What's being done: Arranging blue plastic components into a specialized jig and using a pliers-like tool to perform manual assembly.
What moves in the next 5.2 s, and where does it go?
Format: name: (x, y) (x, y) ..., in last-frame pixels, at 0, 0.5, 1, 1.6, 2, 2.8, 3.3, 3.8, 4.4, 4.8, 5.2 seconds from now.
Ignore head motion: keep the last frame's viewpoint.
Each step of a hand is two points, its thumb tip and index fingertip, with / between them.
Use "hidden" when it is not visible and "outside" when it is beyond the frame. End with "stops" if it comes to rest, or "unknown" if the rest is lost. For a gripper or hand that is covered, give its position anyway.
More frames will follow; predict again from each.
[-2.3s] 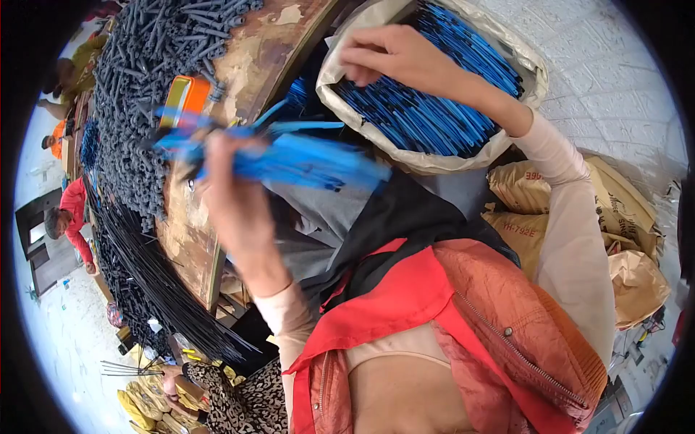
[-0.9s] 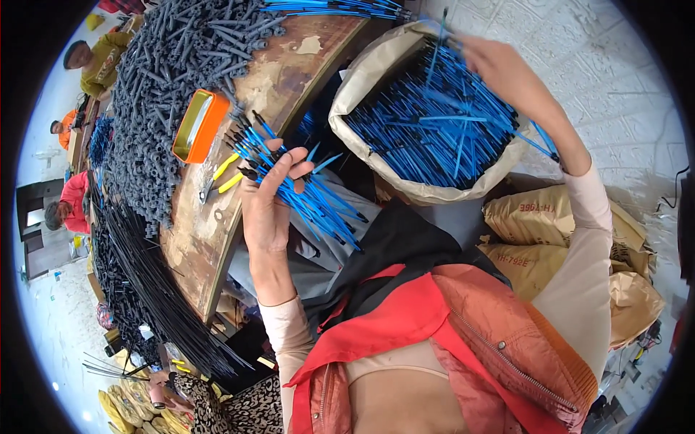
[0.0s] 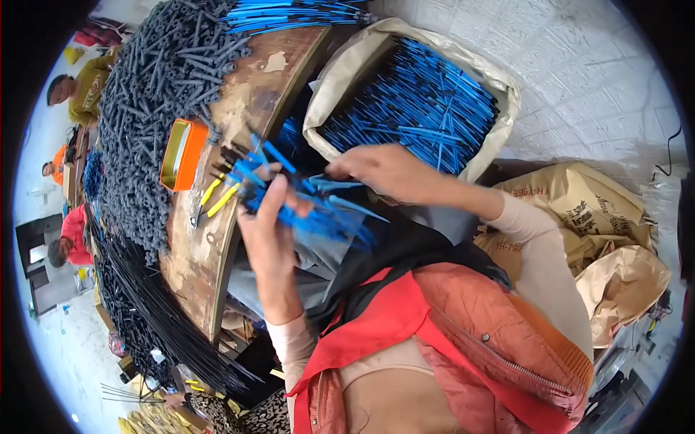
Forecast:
bundle of blue ribs with black tips: (293, 197) (269, 229) (251, 255) (222, 306) (256, 311) (247, 287) (229, 290) (245, 306) (240, 301) (250, 284) (239, 284)
left hand: (276, 183)/(276, 166) (243, 226)/(248, 212) (222, 233)/(226, 211) (206, 293)/(203, 298) (228, 318)/(230, 310) (222, 273)/(218, 263) (210, 294)/(214, 262) (220, 300)/(226, 276) (241, 280)/(236, 265) (242, 270)/(234, 259) (229, 270)/(225, 254)
right hand: (348, 167)/(335, 169) (442, 103)/(453, 115) (353, 35)/(353, 32) (266, 276)/(257, 268) (278, 289)/(287, 288) (287, 243)/(289, 234) (317, 229)/(317, 219) (313, 247)/(309, 239) (208, 286)/(201, 286) (181, 206)/(172, 205) (194, 135)/(192, 131)

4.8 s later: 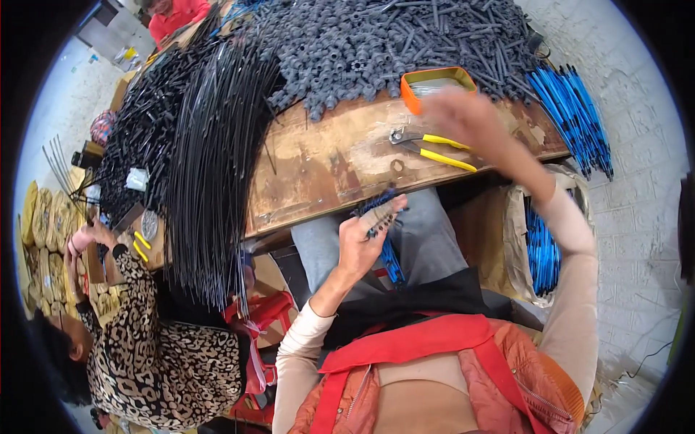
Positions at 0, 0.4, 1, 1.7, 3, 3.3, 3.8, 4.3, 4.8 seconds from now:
bundle of blue ribs with black tips: (383, 233) (384, 224) (390, 258) (396, 276) (400, 281) (401, 281) (398, 277) (388, 241) (386, 218)
thin metal pin: hidden hidden hidden (399, 236) (401, 246) (400, 247) (408, 242) (377, 192) (375, 186)
left hand: (392, 216)/(397, 200) (394, 206)/(398, 189) (399, 236)/(405, 224) (405, 257)/(412, 246) (414, 263)/(422, 252) (414, 263)/(423, 251) (412, 261)/(421, 249) (402, 222)/(405, 208) (404, 210)/(409, 193)
right hand: (434, 121)/(428, 108) (442, 85)/(441, 81) (433, 209)/(415, 197) (439, 254)/(410, 236) (439, 249)/(420, 241) (439, 249)/(421, 243) (453, 244)/(438, 235) (442, 112)/(437, 103) (446, 84)/(442, 82)

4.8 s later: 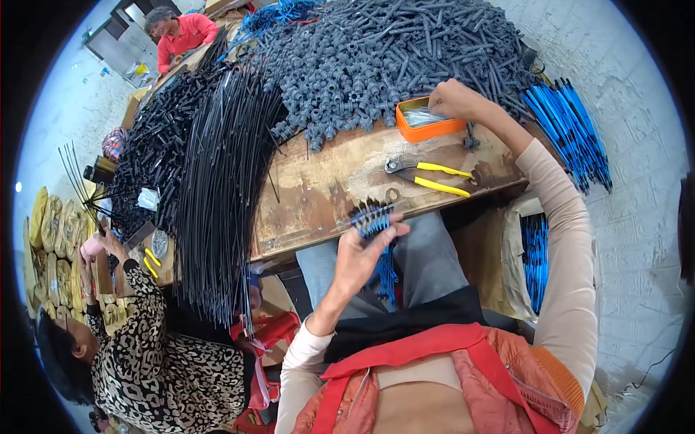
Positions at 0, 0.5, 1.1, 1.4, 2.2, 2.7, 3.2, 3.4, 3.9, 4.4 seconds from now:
bundle of blue ribs with black tips: (378, 244) (380, 256) (363, 247) (374, 232) (364, 241) (350, 224) stops
thin metal pin: (367, 215) (353, 217) (337, 220) (340, 217) (350, 208) (335, 196) (337, 193) (338, 194) (332, 196) (330, 193)
thin metal pin: hidden hidden hidden hidden (371, 189) (345, 172) hidden hidden hidden hidden
left hand: (395, 236)/(400, 220) (391, 235)/(396, 222) (370, 227)/(376, 217) (389, 223)/(393, 210) (376, 221)/(382, 209) (359, 208)/(366, 197) stops
right hand: (436, 110)/(432, 107) (405, 165)/(401, 156) (395, 180)/(393, 173) (399, 180)/(387, 174) (409, 198)/(382, 184) (381, 186)/(355, 168) (386, 167)/(358, 161) (380, 169)/(356, 161) stops

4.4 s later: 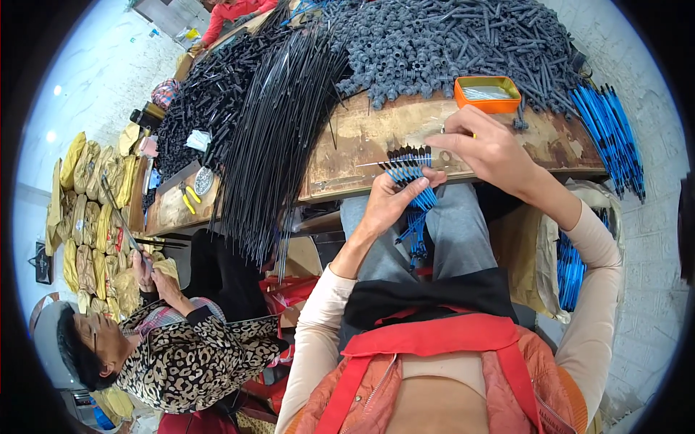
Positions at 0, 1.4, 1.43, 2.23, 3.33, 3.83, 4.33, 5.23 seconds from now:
bundle of blue ribs with black tips: (414, 195) (416, 198) (415, 198) (418, 197) (414, 197) (418, 207) (460, 208) (436, 274)
thin metal pin: (395, 162) (400, 158) (400, 158) (405, 158) (396, 157) (403, 165) (461, 129) (451, 270)
thin metal pin: hidden (426, 143) (425, 143) (434, 142) (422, 143) (421, 158) (455, 83) (448, 251)
left hand: (424, 181)/(433, 173) (429, 179)/(438, 171) (429, 179)/(438, 171) (432, 181)/(440, 172) (427, 181)/(436, 172) (434, 194)/(441, 184) (503, 191)/(489, 140) (453, 270)/(463, 256)
right hand: (452, 147)/(434, 138) (449, 149)/(435, 135) (448, 149)/(433, 134) (477, 140)/(468, 128) (468, 149)/(453, 136) (454, 162)/(447, 151) (483, 190)/(427, 216) (463, 204)/(420, 223)

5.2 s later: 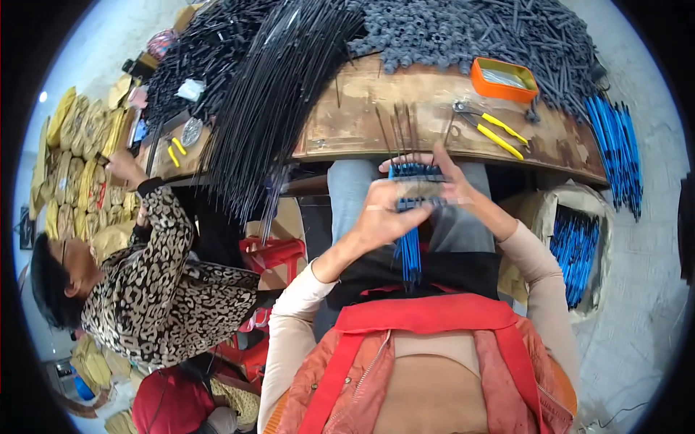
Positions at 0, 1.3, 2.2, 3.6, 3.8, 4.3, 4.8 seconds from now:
bundle of blue ribs with black tips: (410, 212) (406, 184) stops
thin metal pin: (426, 203) (406, 150) (400, 173) (426, 166) (425, 169) stops
thin metal pin: (424, 181) (403, 137) (408, 159) (422, 155) stops
left hand: (428, 203)/(440, 188) (415, 176)/(417, 140) (415, 171)/(425, 144) stops
right hand: (442, 144)/(398, 163) (397, 161)/(387, 151) (504, 83)/(502, 81) (463, 111)/(452, 103) (458, 116)/(446, 103) (444, 119)/(429, 107) (434, 113)/(427, 105)

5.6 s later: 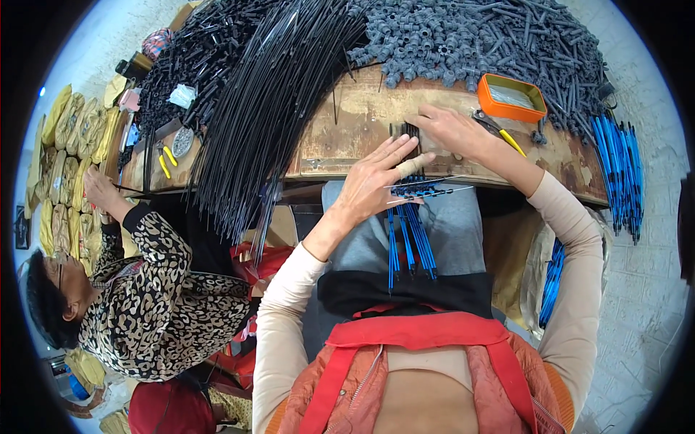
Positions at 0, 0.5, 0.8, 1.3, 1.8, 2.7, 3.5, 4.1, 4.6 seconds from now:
bundle of blue ribs with black tips: (410, 204) (407, 206) (407, 206) (411, 209) (415, 207) (417, 203) (430, 231) (437, 240) (433, 224)
thin metal pin: (427, 195) (424, 191) (424, 191) (428, 189) (436, 187) (439, 183) hidden hidden hidden
thin metal pin: (418, 182) (417, 181) (418, 180) (421, 179) (428, 178) (432, 172) hidden hidden hidden
left hand: (420, 200)/(432, 157) (420, 201)/(435, 158) (422, 198)/(434, 153) (423, 200)/(436, 153) (425, 200)/(444, 157) (419, 198)/(432, 160) (432, 259)/(438, 244) (402, 253)/(416, 232) (381, 88)/(376, 70)
right hand: (431, 130)/(410, 117) (432, 131)/(414, 120) (435, 131)/(418, 121) (428, 131)/(409, 119) (427, 132)/(410, 119) (409, 199)/(401, 168) (416, 226)/(406, 201) (423, 231)/(417, 202) (419, 221)/(412, 200)

